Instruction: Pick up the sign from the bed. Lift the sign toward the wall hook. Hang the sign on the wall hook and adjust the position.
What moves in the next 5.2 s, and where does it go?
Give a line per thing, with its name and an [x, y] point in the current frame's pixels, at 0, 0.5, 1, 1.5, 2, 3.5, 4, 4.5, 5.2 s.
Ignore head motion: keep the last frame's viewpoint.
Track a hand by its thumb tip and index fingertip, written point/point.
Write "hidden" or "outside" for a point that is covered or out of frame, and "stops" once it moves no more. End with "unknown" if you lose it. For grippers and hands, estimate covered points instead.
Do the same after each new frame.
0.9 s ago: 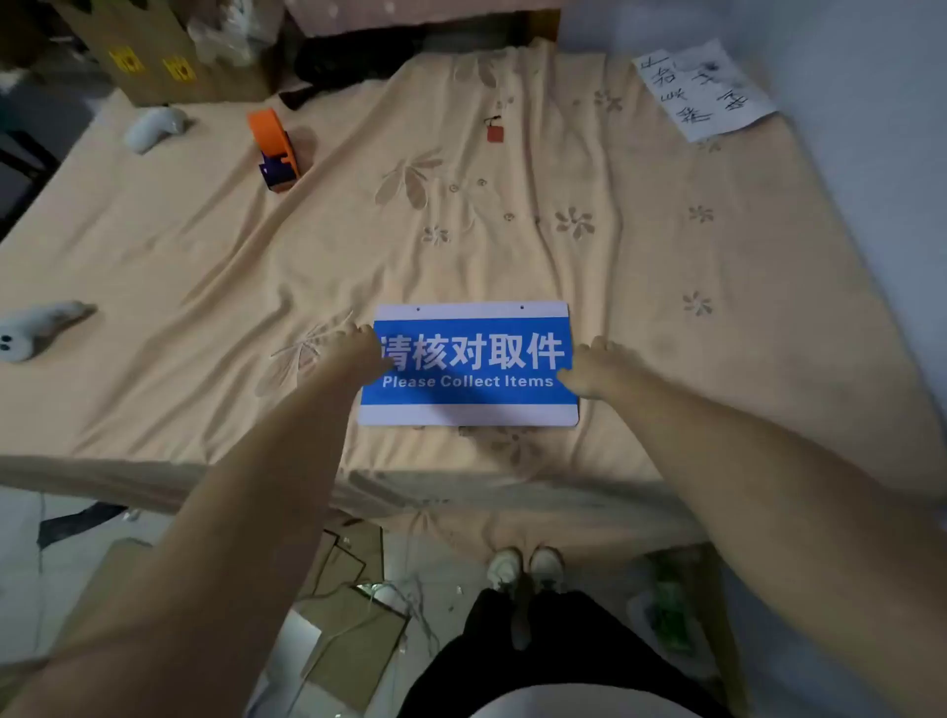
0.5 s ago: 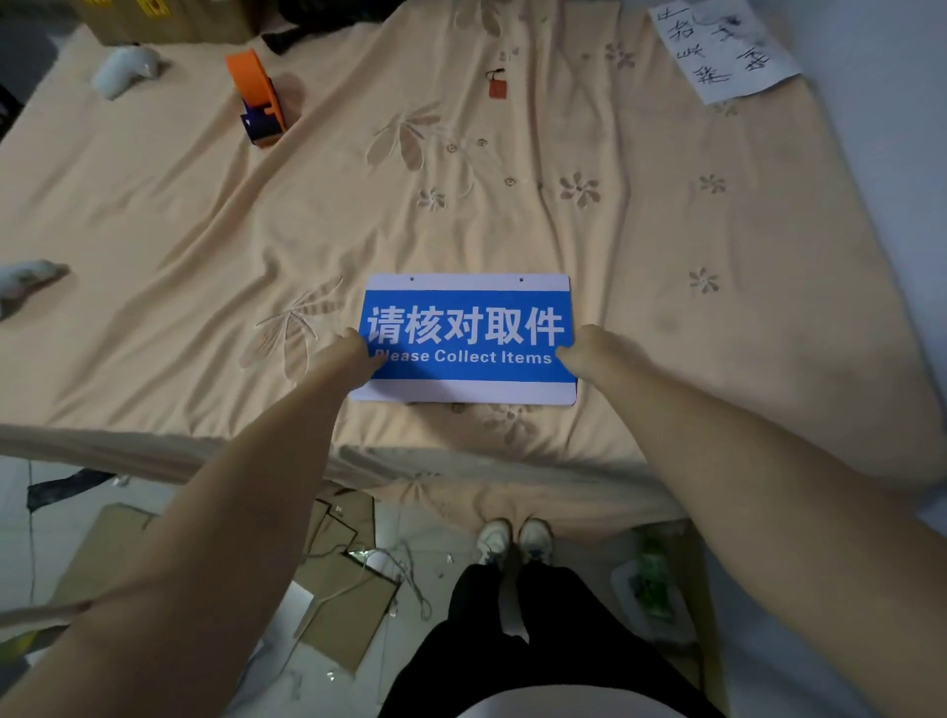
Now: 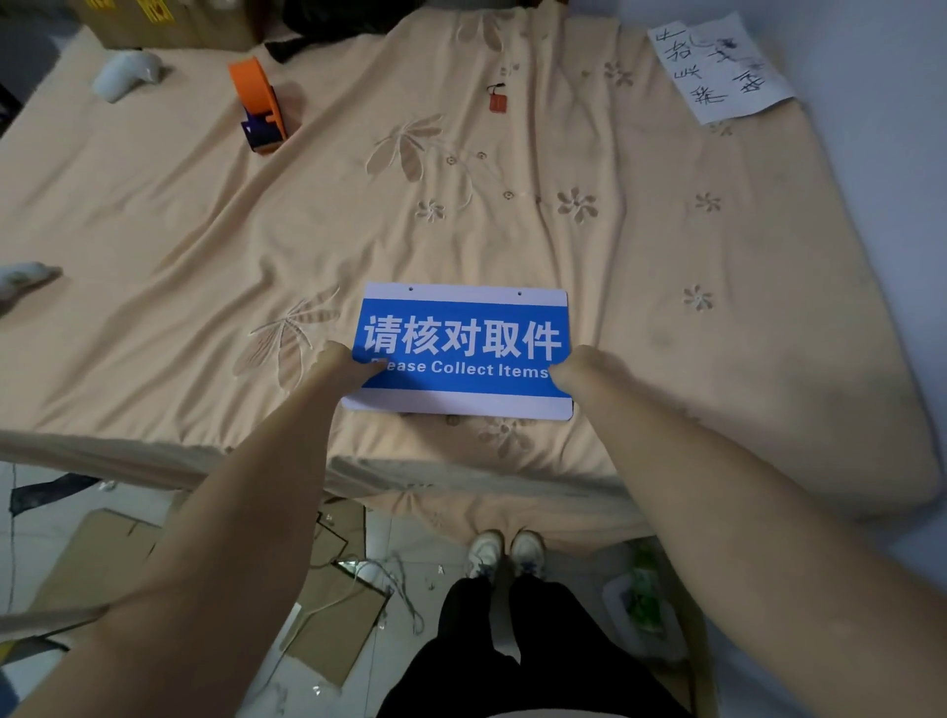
blue and white sign: [462, 349] [459, 288] [501, 92] outside outside hidden hidden hidden hidden
left hand: [389, 358]/[339, 359] [372, 290]/[356, 299] [383, 92]/[341, 75] outside outside unknown
right hand: [560, 373]/[569, 381] [564, 318]/[568, 313] [643, 132]/[648, 101] outside outside unknown

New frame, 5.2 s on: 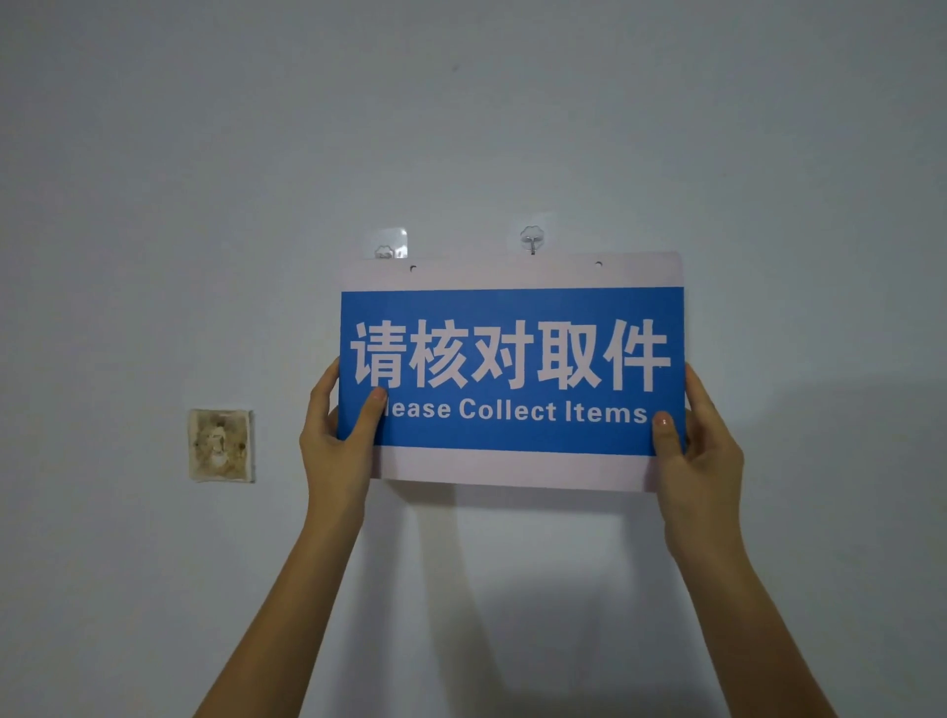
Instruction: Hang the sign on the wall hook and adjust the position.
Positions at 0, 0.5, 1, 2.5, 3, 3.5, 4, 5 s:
blue and white sign: [511, 372] [479, 357] [461, 341] [458, 359] [458, 356] [457, 360] [460, 356] [462, 352]
left hand: [374, 387]/[339, 354] [349, 374]/[320, 348] [339, 357]/[311, 330] [350, 381]/[317, 352] [353, 383]/[319, 355] [350, 383]/[312, 354] [354, 383]/[319, 352] [453, 437]/[435, 383]
right hand: [660, 410]/[685, 359] [618, 391]/[639, 345] [597, 374]/[612, 326] [605, 380]/[618, 331] [608, 370]/[615, 321] [600, 382]/[616, 344] [594, 386]/[608, 362] [483, 438]/[493, 394]

